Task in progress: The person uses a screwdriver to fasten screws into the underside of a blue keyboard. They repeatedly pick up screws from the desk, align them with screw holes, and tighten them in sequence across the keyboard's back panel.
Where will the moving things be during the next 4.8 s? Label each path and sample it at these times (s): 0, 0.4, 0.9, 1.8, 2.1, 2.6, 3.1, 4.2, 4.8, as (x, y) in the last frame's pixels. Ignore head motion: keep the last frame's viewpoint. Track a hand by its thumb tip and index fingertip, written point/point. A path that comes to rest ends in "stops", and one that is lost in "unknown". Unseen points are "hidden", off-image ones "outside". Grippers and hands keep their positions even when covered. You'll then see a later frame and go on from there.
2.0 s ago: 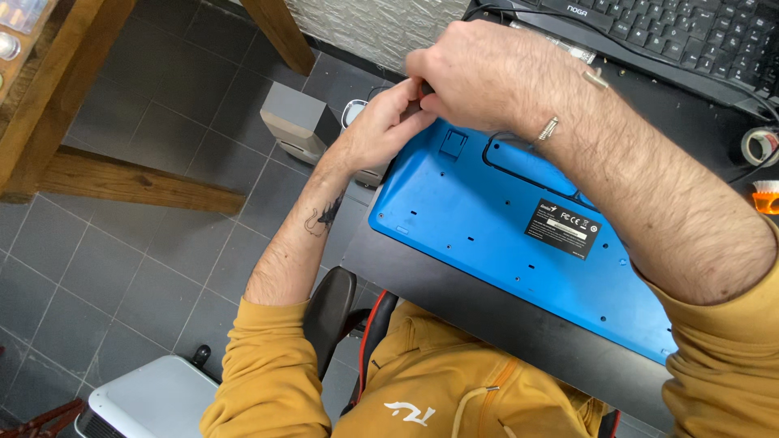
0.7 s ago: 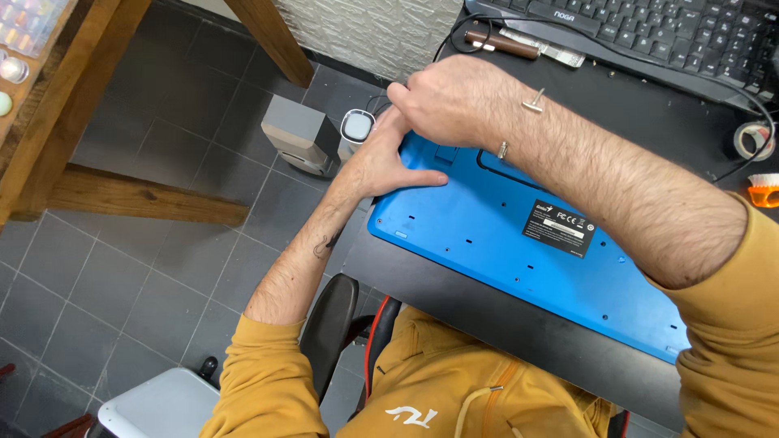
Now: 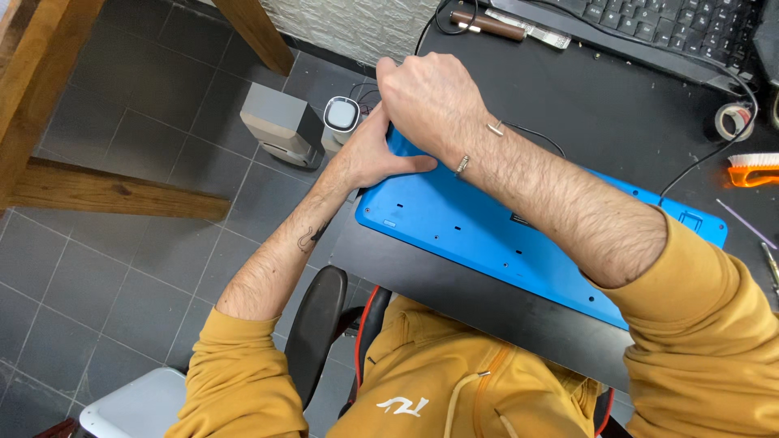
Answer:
stubby red and black screwdriver: hidden hidden (502, 79) (734, 375) (726, 377) (732, 376) stops
left hand: (435, 164)/(414, 95) (434, 163)/(413, 95) (442, 166)/(431, 100) (719, 199)/(748, 182) outside/(762, 226) (758, 177)/outside (776, 196)/outside (777, 208)/outside outside
right hand: (403, 87)/(405, 87) (403, 85)/(404, 88) (475, 72)/(484, 82) (706, 364)/(720, 362) (706, 360)/(725, 356) (718, 360)/(736, 365) stops

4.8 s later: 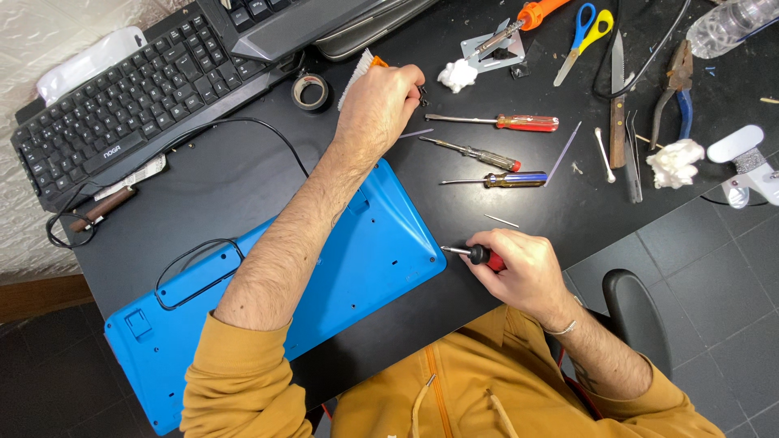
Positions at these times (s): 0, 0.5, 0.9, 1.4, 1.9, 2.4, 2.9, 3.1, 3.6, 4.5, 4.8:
stubby red and black screwdriver: (481, 254) (490, 249) (453, 283) (343, 388) (333, 395) (336, 393) (338, 393) (342, 388) (346, 384) (351, 384) (365, 335)
small black screw: hidden hidden hidden (300, 408) (294, 420) (300, 415) (301, 416) (302, 416) (291, 419) (326, 369) (336, 354)
left hand: (411, 98)/(417, 93) (367, 137)/(377, 109) (277, 362)/(276, 354) (294, 405)/(289, 405) (294, 421)/(281, 422) (302, 415)/(289, 414) (303, 416)/(291, 414) (302, 416)/(292, 416) (297, 418)/(284, 420) (303, 425)/(301, 424) (285, 418)/(265, 389)
right hand: (466, 253)/(473, 245) (464, 266)/(485, 230) (445, 293)/(446, 266) (350, 393)/(338, 388) (340, 397)/(329, 398) (344, 393)/(335, 397) (344, 392)/(336, 395) (348, 392)/(339, 391) (342, 398)/(337, 376) (357, 381)/(353, 378) (373, 343)/(363, 330)

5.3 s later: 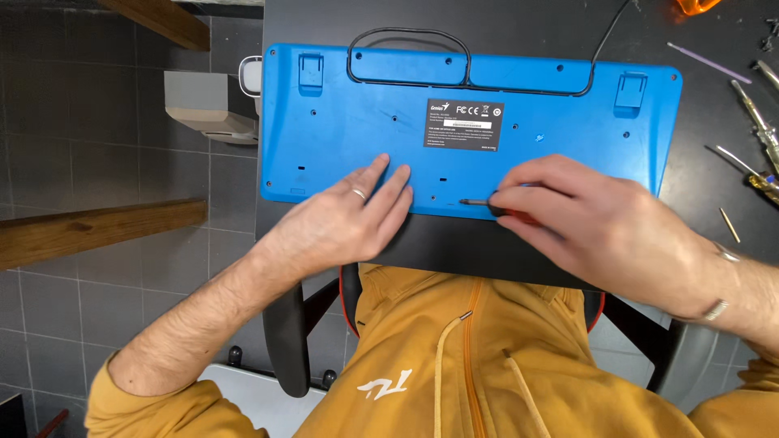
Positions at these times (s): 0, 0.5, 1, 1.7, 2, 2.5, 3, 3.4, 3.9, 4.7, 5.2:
stubby red and black screwdriver: (502, 206) (463, 191) (462, 187) hidden hidden hidden hidden hidden hidden hidden hidden
small black screw: (463, 202) (430, 194) (429, 195) hidden hidden hidden hidden hidden hidden hidden hidden
right hand: (508, 221)/(498, 200) (479, 207)/(446, 196) (489, 205)/(447, 198) (450, 183)/(447, 197) (454, 191)/(456, 211) (468, 207)/(439, 201) (451, 208)/(444, 215) (459, 205)/(453, 222) (457, 198)/(454, 212) (448, 199)/(441, 204) (454, 208)/(428, 196)

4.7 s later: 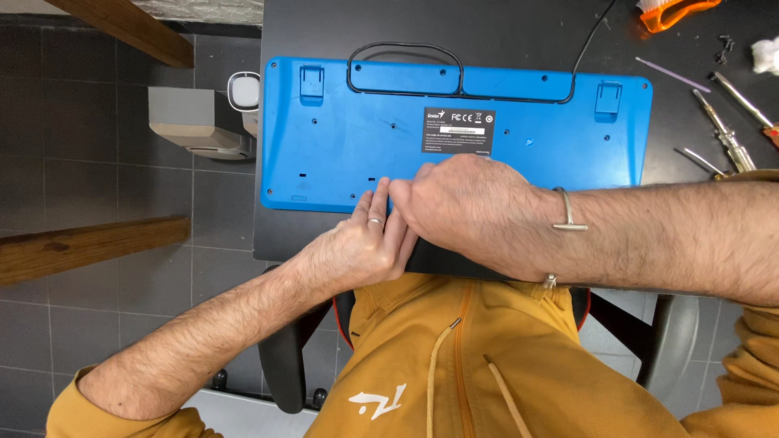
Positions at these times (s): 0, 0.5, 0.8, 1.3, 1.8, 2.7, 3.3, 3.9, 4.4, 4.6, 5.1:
right hand: (452, 204)/(446, 209) (457, 213)/(432, 202) (449, 212)/(434, 204) (448, 213)/(433, 207) (467, 228)/(431, 205) (449, 203)/(436, 207) (440, 210)/(449, 213) (435, 211)/(439, 217) (463, 203)/(468, 216) (458, 200)/(456, 208) (462, 200)/(457, 205)

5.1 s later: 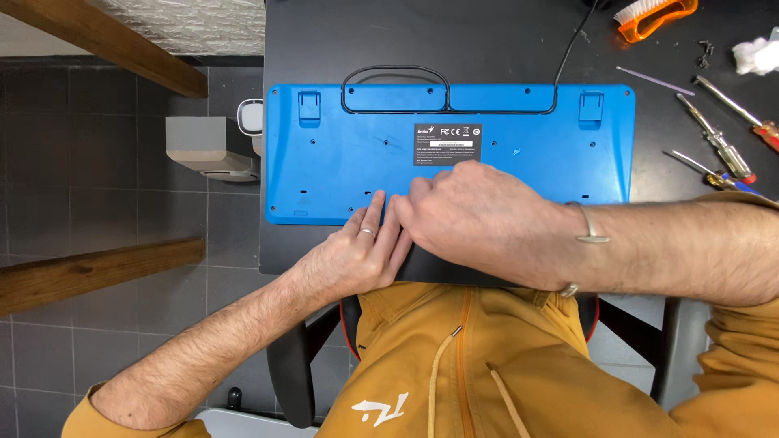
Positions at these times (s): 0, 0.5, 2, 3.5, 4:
stubby red and black screwdriver: hidden (553, 208) (646, 244) (474, 284) (453, 287)
small black screw: hidden hidden hidden (438, 281) (415, 289)
left hand: (399, 238)/(408, 217) (415, 235)/(424, 215) (668, 26)/(682, 38) (438, 283)/(429, 276) (414, 295)/(402, 284)
right hand: (449, 210)/(445, 214) (546, 226)/(545, 189) (628, 244)/(656, 237) (469, 296)/(457, 275) (445, 302)/(437, 274)

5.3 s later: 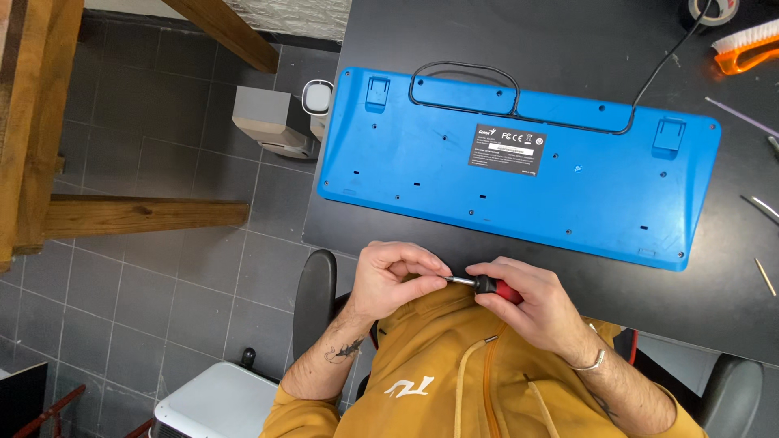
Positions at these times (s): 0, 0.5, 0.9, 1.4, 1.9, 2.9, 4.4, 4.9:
stubby red and black screwdriver: (487, 286) (485, 286) (490, 292) (530, 301) (544, 333) (634, 246) (565, 242) (572, 246)
small black screw: (449, 279) (446, 280) (454, 286) (502, 295) hidden hidden hidden hidden
left hand: (445, 284)/(440, 269) (444, 284)/(437, 271) (453, 288)/(446, 281) (495, 299)/(497, 293) (551, 330)/(546, 314) (568, 275)/(596, 241) (555, 257)/(569, 226) (570, 259)/(571, 229)
right hand: (481, 295)/(474, 273) (481, 295)/(474, 274) (487, 295)/(475, 283) (530, 308)/(508, 296) (561, 326)/(516, 329) (629, 268)/(613, 243) (541, 261)/(600, 241) (605, 261)/(611, 232)

